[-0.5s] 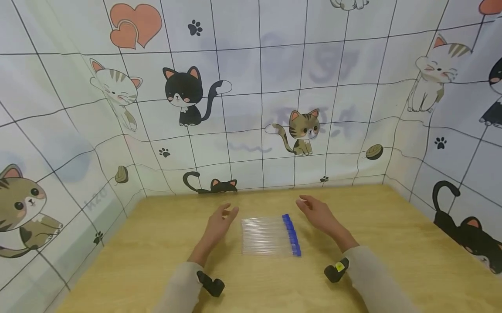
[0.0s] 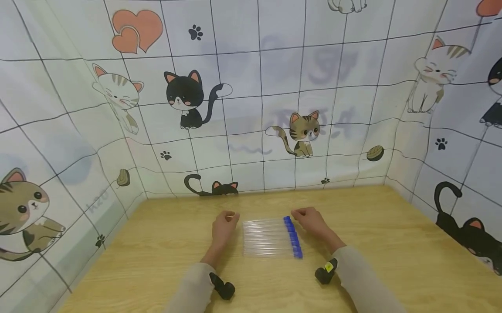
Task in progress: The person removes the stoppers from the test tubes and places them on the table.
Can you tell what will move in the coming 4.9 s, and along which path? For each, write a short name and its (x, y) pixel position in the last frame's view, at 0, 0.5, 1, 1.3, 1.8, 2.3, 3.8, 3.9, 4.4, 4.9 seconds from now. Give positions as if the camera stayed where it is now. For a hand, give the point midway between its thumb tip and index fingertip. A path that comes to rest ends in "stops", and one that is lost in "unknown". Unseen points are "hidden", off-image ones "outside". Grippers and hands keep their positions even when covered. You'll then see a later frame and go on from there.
clear test tube: (264, 221) (264, 221) (264, 221) (265, 221) (265, 217) (265, 213) stops
left hand: (239, 215) (244, 223) (247, 224) (246, 223) (247, 219) (245, 216) (248, 215) stops

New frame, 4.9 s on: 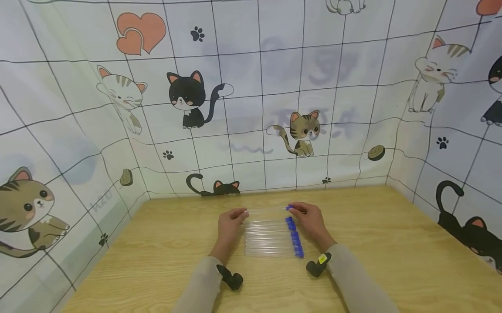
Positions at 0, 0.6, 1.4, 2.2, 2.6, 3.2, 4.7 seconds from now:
clear test tube: (267, 210) (267, 210) (268, 208) (265, 210) (265, 210) (265, 210) (255, 208)
blue stopper: (289, 208) (290, 207) (291, 207) (287, 209) (287, 209) (287, 209) (301, 206)
left hand: (250, 211) (251, 211) (251, 211) (248, 211) (248, 211) (247, 211) (237, 211)
right hand: (293, 208) (294, 207) (294, 207) (292, 210) (292, 210) (292, 210) (305, 207)

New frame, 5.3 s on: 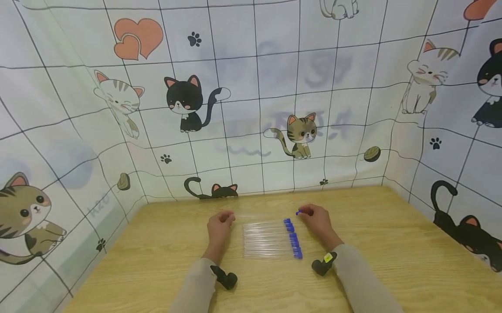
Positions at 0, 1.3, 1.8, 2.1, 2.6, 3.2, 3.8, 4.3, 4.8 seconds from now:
left hand: (236, 215) (240, 219) (240, 217) (238, 215) (240, 219) (243, 226) stops
right hand: (303, 212) (303, 214) (303, 211) (307, 207) (303, 210) (298, 218) stops

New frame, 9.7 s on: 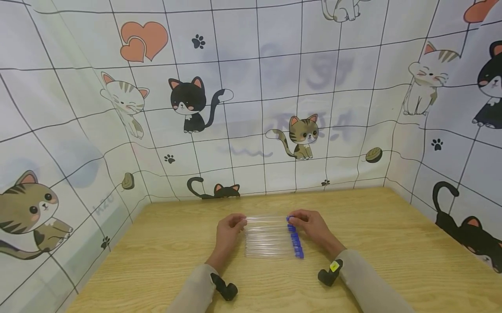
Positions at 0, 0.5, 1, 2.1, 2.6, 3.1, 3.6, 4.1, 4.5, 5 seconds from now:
clear test tube: (267, 222) (268, 221) (269, 220) (267, 217) (237, 206) (254, 214) (255, 219) (257, 220) stops
blue stopper: (289, 218) (291, 218) (292, 216) (289, 214) (324, 201) (307, 210) (305, 216) stops
left hand: (249, 219) (250, 220) (251, 221) (249, 217) (224, 210) (236, 216) (238, 219) (240, 223) stops
right hand: (293, 219) (294, 218) (295, 216) (293, 213) (325, 201) (311, 210) (309, 215) stops

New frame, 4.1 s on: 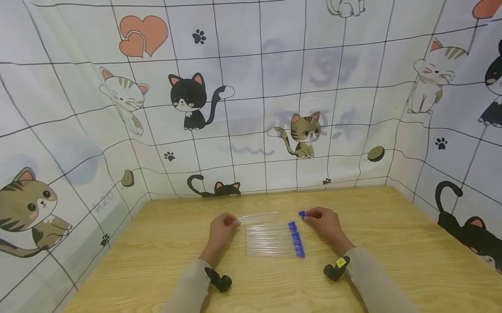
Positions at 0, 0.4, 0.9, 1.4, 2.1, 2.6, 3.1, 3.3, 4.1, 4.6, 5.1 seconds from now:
right hand: (309, 216) (309, 217) (309, 217) (309, 216) (313, 211) (310, 213) (304, 220) (302, 221) stops

